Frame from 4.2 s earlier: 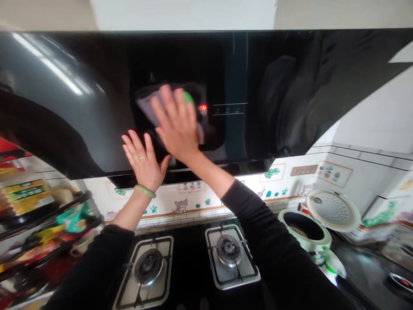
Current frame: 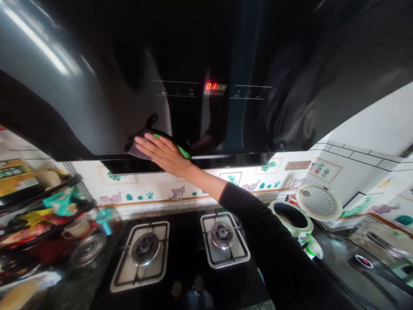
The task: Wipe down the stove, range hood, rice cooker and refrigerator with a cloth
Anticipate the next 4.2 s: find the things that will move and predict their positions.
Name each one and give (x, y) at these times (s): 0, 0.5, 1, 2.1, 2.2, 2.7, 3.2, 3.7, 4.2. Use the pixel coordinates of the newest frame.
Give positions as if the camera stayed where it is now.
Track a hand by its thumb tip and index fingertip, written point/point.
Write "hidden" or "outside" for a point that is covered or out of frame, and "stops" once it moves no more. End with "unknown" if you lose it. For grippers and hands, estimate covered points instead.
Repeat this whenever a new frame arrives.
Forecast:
green and gray cloth: (157, 145) (302, 142) (175, 61) (105, 137) (133, 144) (279, 85) outside (115, 140) (48, 137)
right hand: (160, 157)/(137, 143) (292, 141)/(312, 131) (126, 95)/(109, 42) (101, 152)/(72, 132) (132, 158)/(112, 144) (253, 91)/(306, 59) outside (114, 151)/(103, 136) (52, 155)/(23, 133)

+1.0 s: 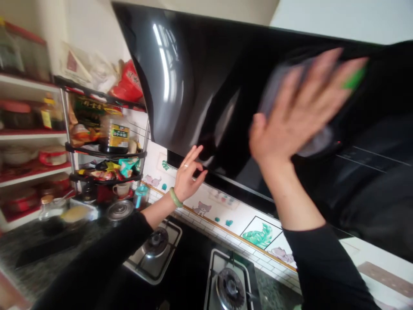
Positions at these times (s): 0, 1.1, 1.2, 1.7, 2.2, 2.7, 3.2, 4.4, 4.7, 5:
green and gray cloth: (303, 103) (192, 135) (205, 148) outside (167, 58) (195, 140) (159, 121) (164, 113) (180, 141) (181, 67)
left hand: (204, 169)/(202, 172) (163, 146)/(162, 135) (165, 145)/(163, 134) (162, 140)/(160, 132) (146, 138)/(150, 125) (149, 138)/(152, 128) (117, 129)/(119, 111) (142, 139)/(140, 118) (140, 142)/(142, 124) (144, 145)/(151, 129)
right hand: (237, 115)/(251, 79) (181, 144)/(175, 124) (197, 158)/(191, 141) (378, 154)/outside (150, 77)/(151, 38) (189, 147)/(188, 134) (153, 132)/(150, 114) (155, 123)/(153, 103) (175, 147)/(173, 133) (163, 81)/(185, 46)

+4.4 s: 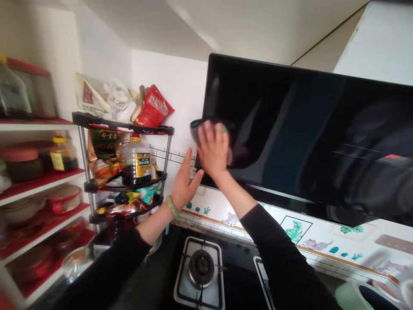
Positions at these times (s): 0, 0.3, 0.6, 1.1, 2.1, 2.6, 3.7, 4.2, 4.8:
green and gray cloth: (210, 138) (224, 162) (271, 102) (214, 156) outside (251, 103) outside outside (210, 154)
left hand: (202, 171)/(192, 148) (197, 174)/(189, 152) (201, 176)/(196, 156) (209, 168)/(196, 142) (236, 156)/(196, 131) (203, 160)/(183, 135) unknown
right hand: (199, 149)/(198, 130) (219, 169)/(216, 155) (242, 115)/(269, 81) (204, 164)/(195, 151) outside (226, 115)/(237, 84) outside outside (202, 167)/(201, 154)

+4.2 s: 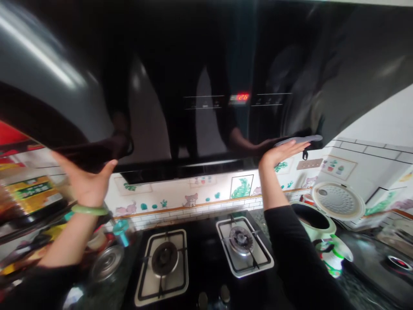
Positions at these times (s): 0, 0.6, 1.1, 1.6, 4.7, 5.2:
green and gray cloth: (297, 142) (110, 157) (160, 171) hidden (201, 222) (201, 243)
left hand: (120, 163)/(50, 151) (52, 197)/(8, 181) (80, 201)/(52, 188) (126, 248)/(111, 240) (195, 208)/(200, 209) (202, 221)/(201, 218)
right hand: (295, 142)/(307, 139) (104, 174)/(98, 160) (159, 178)/(151, 178) unknown

